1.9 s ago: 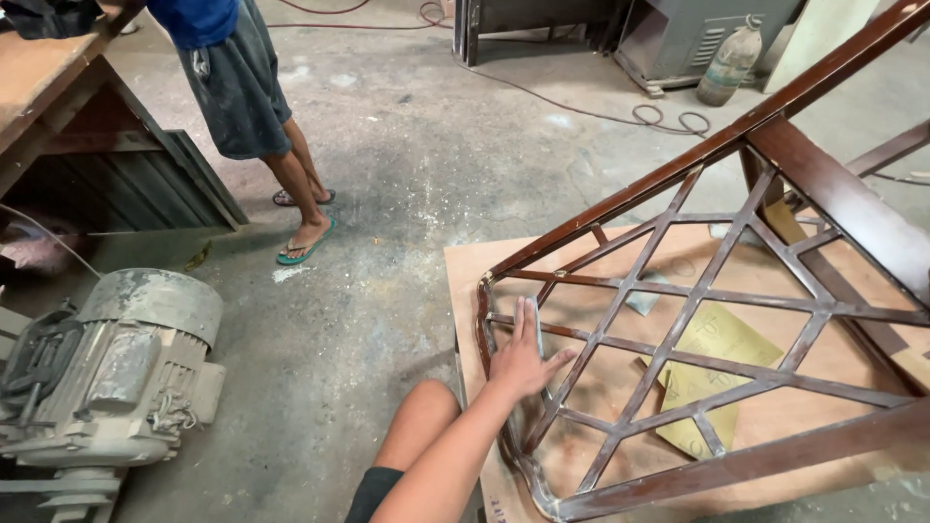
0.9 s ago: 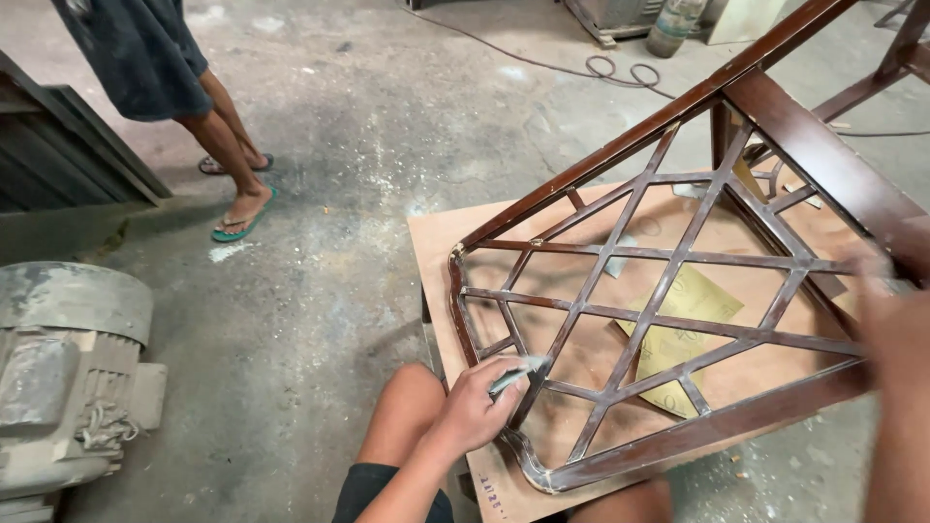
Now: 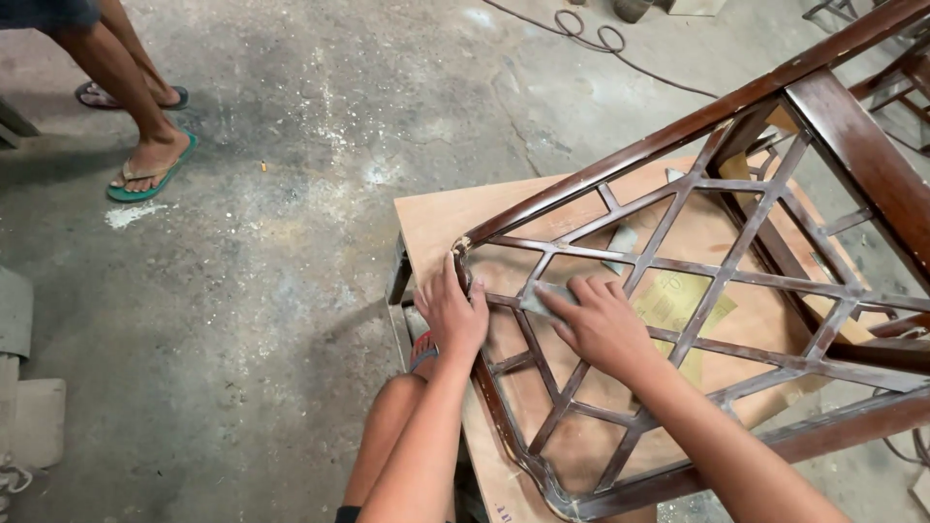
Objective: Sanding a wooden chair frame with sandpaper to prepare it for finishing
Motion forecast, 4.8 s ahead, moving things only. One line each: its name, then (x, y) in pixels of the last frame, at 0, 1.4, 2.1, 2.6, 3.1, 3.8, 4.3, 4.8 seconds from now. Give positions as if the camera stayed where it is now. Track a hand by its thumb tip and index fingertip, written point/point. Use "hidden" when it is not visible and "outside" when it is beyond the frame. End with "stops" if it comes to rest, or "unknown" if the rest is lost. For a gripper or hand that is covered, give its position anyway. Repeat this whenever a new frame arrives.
grey sandpaper block: (546, 299) (552, 264) (548, 284) (541, 292) (537, 289) (534, 297) (529, 298) (560, 305)
right hand: (552, 323)/(545, 298) (545, 291)/(531, 281) (548, 313)/(528, 287) (538, 320)/(523, 295) (535, 322)/(521, 292) (537, 323)/(525, 306) (539, 326)/(523, 307) (560, 336)/(544, 315)

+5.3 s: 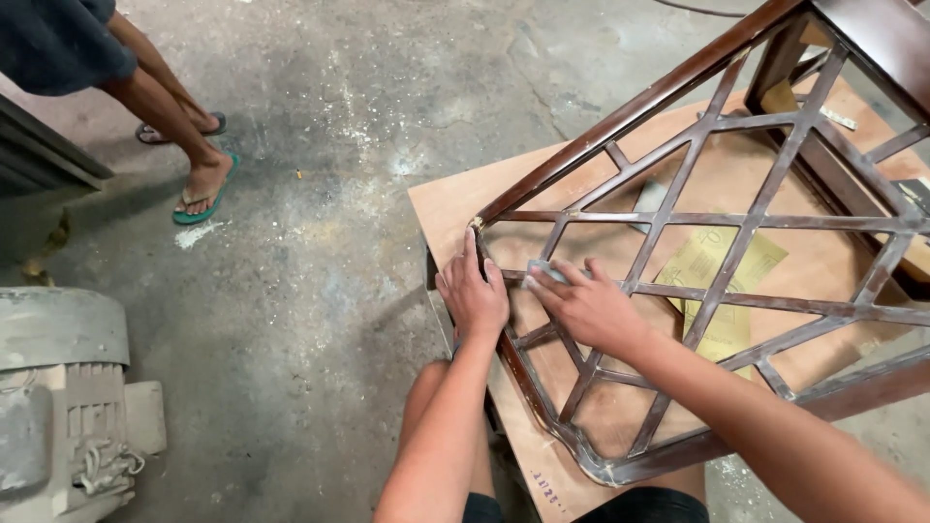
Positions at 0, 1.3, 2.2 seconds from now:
grey sandpaper block: (546, 272) (545, 272) (660, 315)
dark wooden lattice-back chair frame: (806, 224) (809, 222) (836, 227)
left hand: (490, 264)/(468, 230) (491, 265)/(467, 231) (608, 358)/(567, 283)
right hand: (554, 304)/(533, 286) (556, 303)/(541, 288) (678, 320)/(664, 310)

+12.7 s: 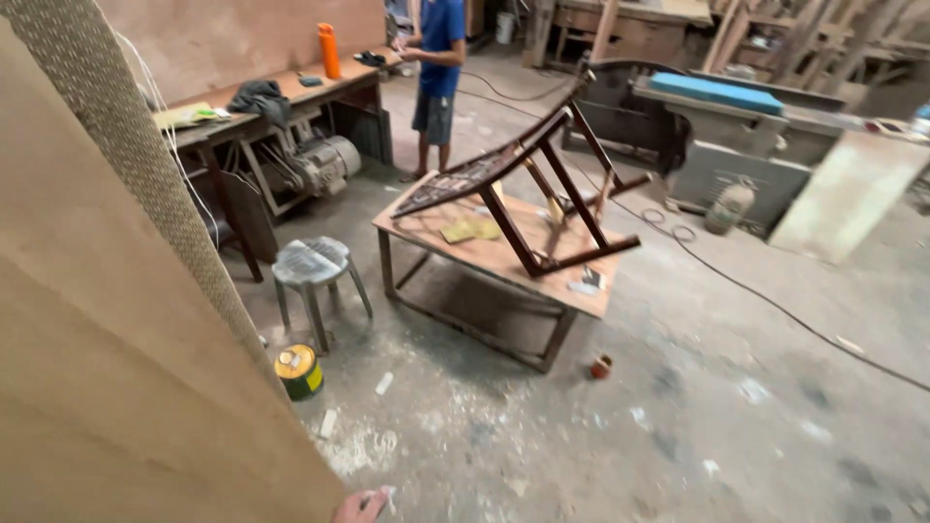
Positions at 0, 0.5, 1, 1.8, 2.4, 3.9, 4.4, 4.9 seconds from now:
grey sandpaper block: hidden hidden (401, 277) (398, 168) (398, 150) hidden hidden (386, 191)

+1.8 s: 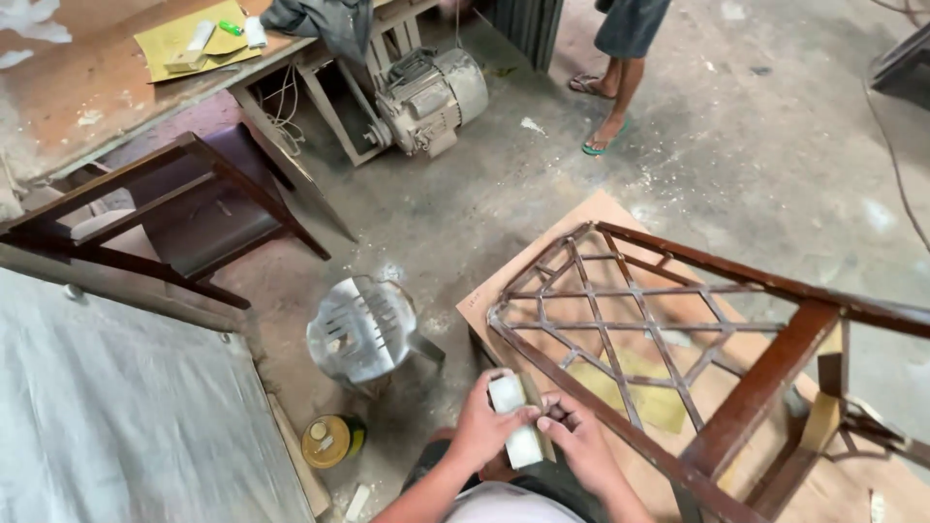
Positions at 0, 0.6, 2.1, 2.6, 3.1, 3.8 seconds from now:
grey sandpaper block: (516, 420) (540, 304) hidden hidden (510, 261) (549, 231)
left hand: (539, 409)/(512, 377) (543, 289)/(539, 287) unknown
right hand: (540, 420)/(538, 412) (539, 307)/(540, 307) unknown

